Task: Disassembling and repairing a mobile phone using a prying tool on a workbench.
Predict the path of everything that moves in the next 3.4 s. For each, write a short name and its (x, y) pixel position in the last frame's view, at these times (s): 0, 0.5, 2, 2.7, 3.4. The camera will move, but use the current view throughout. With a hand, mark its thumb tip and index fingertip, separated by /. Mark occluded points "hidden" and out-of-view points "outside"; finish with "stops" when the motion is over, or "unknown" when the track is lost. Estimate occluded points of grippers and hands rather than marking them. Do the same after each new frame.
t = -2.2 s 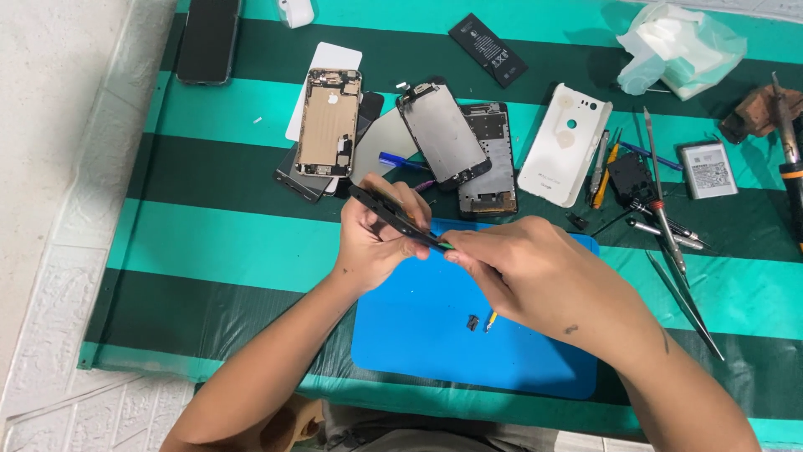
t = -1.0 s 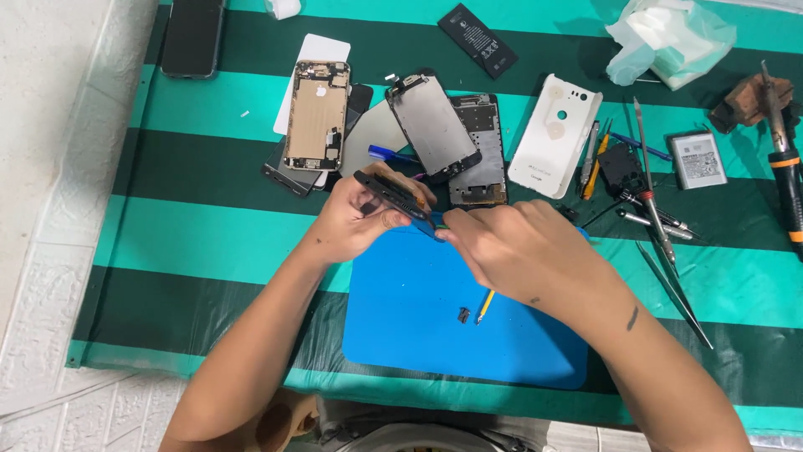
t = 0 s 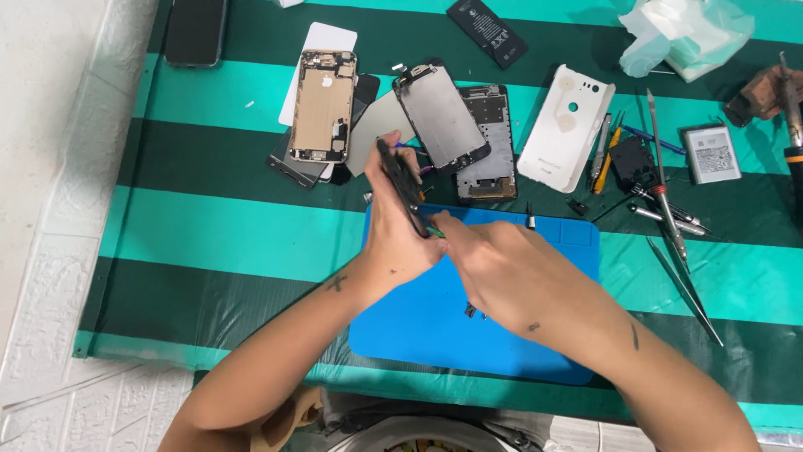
black phone display assembly with orange flex cable: (404, 188) (408, 186) (397, 189) (400, 187) (424, 188)
green plastic pry tool: (435, 231) (435, 233) (425, 232) (430, 231) (458, 245)
left hand: (437, 223)/(400, 142) (442, 207)/(385, 143) (436, 222)/(386, 139) (432, 202)/(379, 143) (446, 211)/(417, 130)
right hand: (478, 265)/(440, 234) (473, 267)/(438, 240) (431, 249)/(419, 218) (460, 261)/(434, 217) (454, 256)/(437, 252)

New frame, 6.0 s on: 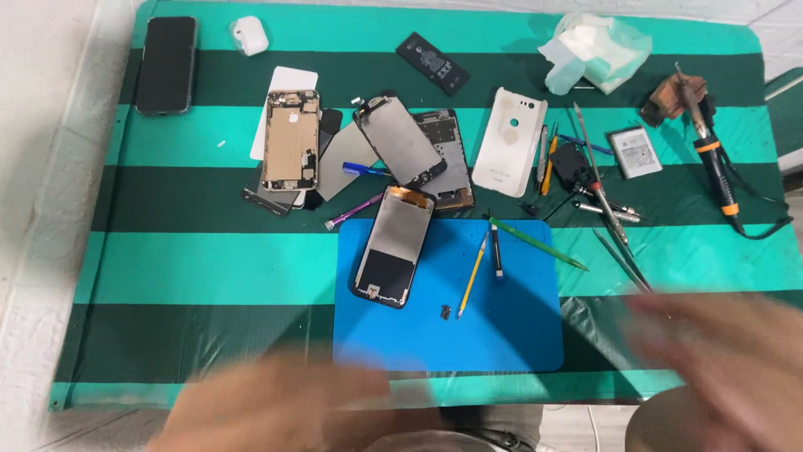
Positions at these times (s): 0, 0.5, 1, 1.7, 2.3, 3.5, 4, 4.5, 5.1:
black phone display assembly with orange flex cable: (394, 246) (412, 228) (409, 225) (367, 208) (364, 211) (367, 230) (378, 237) stops
green plastic pry tool: (537, 244) (510, 228) (481, 182) (411, 226) (418, 227) (408, 225) (403, 236) (392, 235) (411, 241)
left hand: (539, 182)/(509, 91) (420, 264)/(381, 200) (422, 240)/(404, 175) (411, 234)/(365, 197) (407, 231)/(351, 199) (341, 230)/(355, 231) (366, 240)/(371, 238) (356, 226)/(368, 231) (382, 242)/(377, 242)
right hand: (684, 333)/(679, 293) (520, 239)/(512, 223) (484, 205)/(483, 175) (439, 263)/(426, 231) (443, 262)/(427, 228) (431, 253)/(409, 223) (428, 259)/(409, 230) (423, 253)/(407, 224) (441, 256)/(417, 241)

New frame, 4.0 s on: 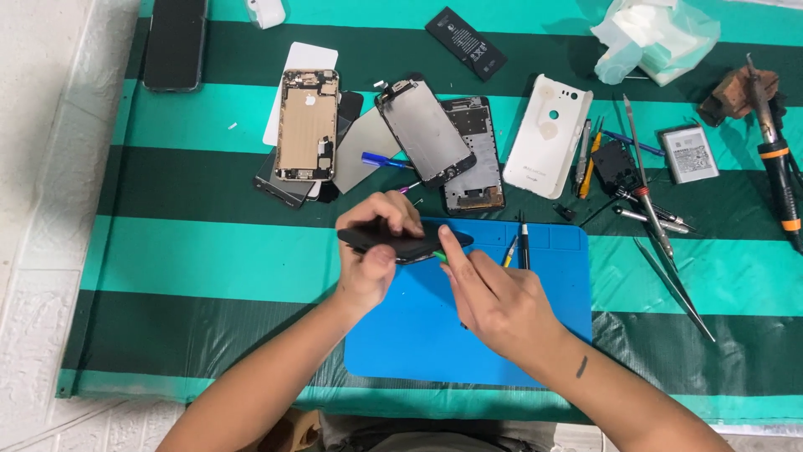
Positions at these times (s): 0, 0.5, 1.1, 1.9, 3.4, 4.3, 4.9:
green plastic pry tool: (442, 256) (431, 257) (452, 265) (432, 271) (455, 239) (452, 243) (472, 244)
left hand: (391, 246)/(395, 240) (380, 230)/(391, 232) (409, 248)/(401, 244) (403, 236)/(405, 244) (447, 228)/(445, 211) (445, 228)/(442, 216) (450, 235)/(435, 230)
right hand: (456, 265)/(437, 234) (451, 259)/(435, 226) (471, 264)/(445, 245) (450, 268)/(433, 236) (478, 255)/(454, 211) (474, 262)/(447, 218) (485, 265)/(464, 213)

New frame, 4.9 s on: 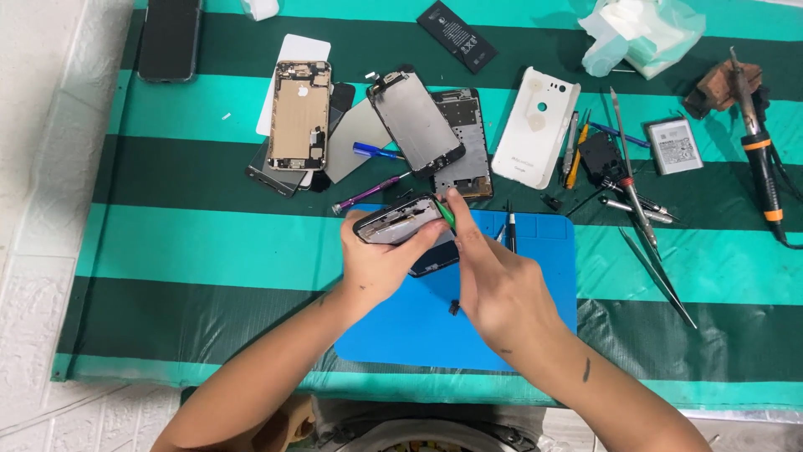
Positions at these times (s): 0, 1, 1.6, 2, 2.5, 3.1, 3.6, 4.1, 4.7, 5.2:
black phone display assembly with orange flex cable: (408, 230) (420, 226) (424, 225) (425, 232) (432, 247) (441, 237) (444, 235) (430, 225) (449, 244) (444, 240)
green plastic pry tool: (448, 216) (466, 203) (468, 198) (475, 205) (474, 234) (480, 232) (487, 234) (481, 229) (484, 232) (480, 226)
left hand: (438, 220)/(424, 216) (443, 207)/(425, 222) (450, 207)/(422, 238) (456, 216)/(425, 238) (470, 285)/(430, 249) (468, 251)/(457, 185) (473, 257)/(447, 173) (461, 249)/(440, 174) (466, 264)/(462, 190) (467, 262)/(460, 183)
right hand: (471, 249)/(450, 198) (489, 242)/(467, 188) (482, 229)/(466, 180) (488, 222)/(464, 183) (491, 245)/(462, 223) (484, 248)/(465, 214) (495, 250)/(478, 219) (498, 260)/(479, 221) (502, 261)/(484, 212) (502, 269)/(484, 207)

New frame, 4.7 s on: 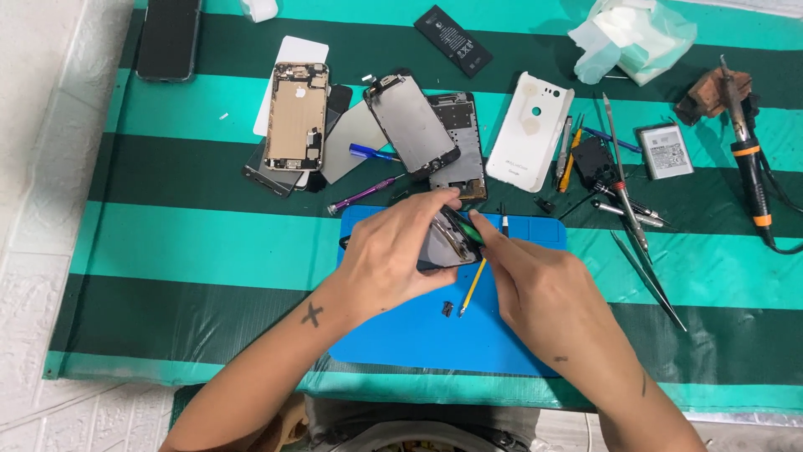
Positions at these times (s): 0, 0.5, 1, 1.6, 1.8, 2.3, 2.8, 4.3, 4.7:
black phone display assembly with orange flex cable: (439, 245) (434, 241) (434, 239) (438, 246) (435, 247) (442, 252) (455, 252) (449, 269) (451, 275)
left hand: (456, 265)/(452, 191) (457, 263)/(449, 185) (456, 261)/(450, 184) (459, 264)/(456, 191) (456, 269)/(453, 187) (458, 279)/(459, 188) (463, 275)/(470, 189) (448, 287)/(468, 205) (448, 294)/(476, 210)
right hand: (491, 262)/(473, 213) (490, 270)/(473, 208) (495, 277)/(480, 213) (489, 269)/(470, 211) (489, 263)/(466, 209) (487, 262)/(465, 208) (519, 261)/(483, 211) (490, 235)/(444, 225) (493, 242)/(450, 236)

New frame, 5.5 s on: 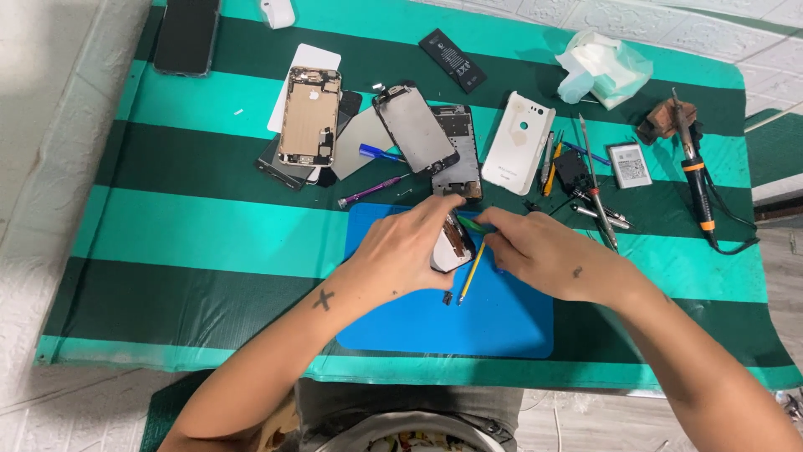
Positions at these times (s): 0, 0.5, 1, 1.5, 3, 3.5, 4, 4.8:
black phone display assembly with orange flex cable: (448, 247) (445, 249) (444, 248) (447, 246) (460, 278) (436, 236) (445, 220) (454, 243)
green plastic pry tool: (477, 226) (476, 230) (479, 242) (478, 243) hidden (494, 220) (525, 190) (515, 239)
left hand: (452, 272)/(461, 199) (449, 281)/(450, 214) (451, 282)/(463, 206) (455, 275)/(464, 202) (454, 306)/(487, 228) (450, 273)/(461, 196) (463, 263)/(452, 171) (454, 290)/(463, 203)
right hand: (493, 233)/(473, 243) (488, 232)/(469, 242) (487, 242)/(489, 273) (494, 251)/(491, 265) (494, 240)/(499, 260) (506, 232)/(533, 253) (442, 268)/(502, 223) (434, 281)/(498, 248)

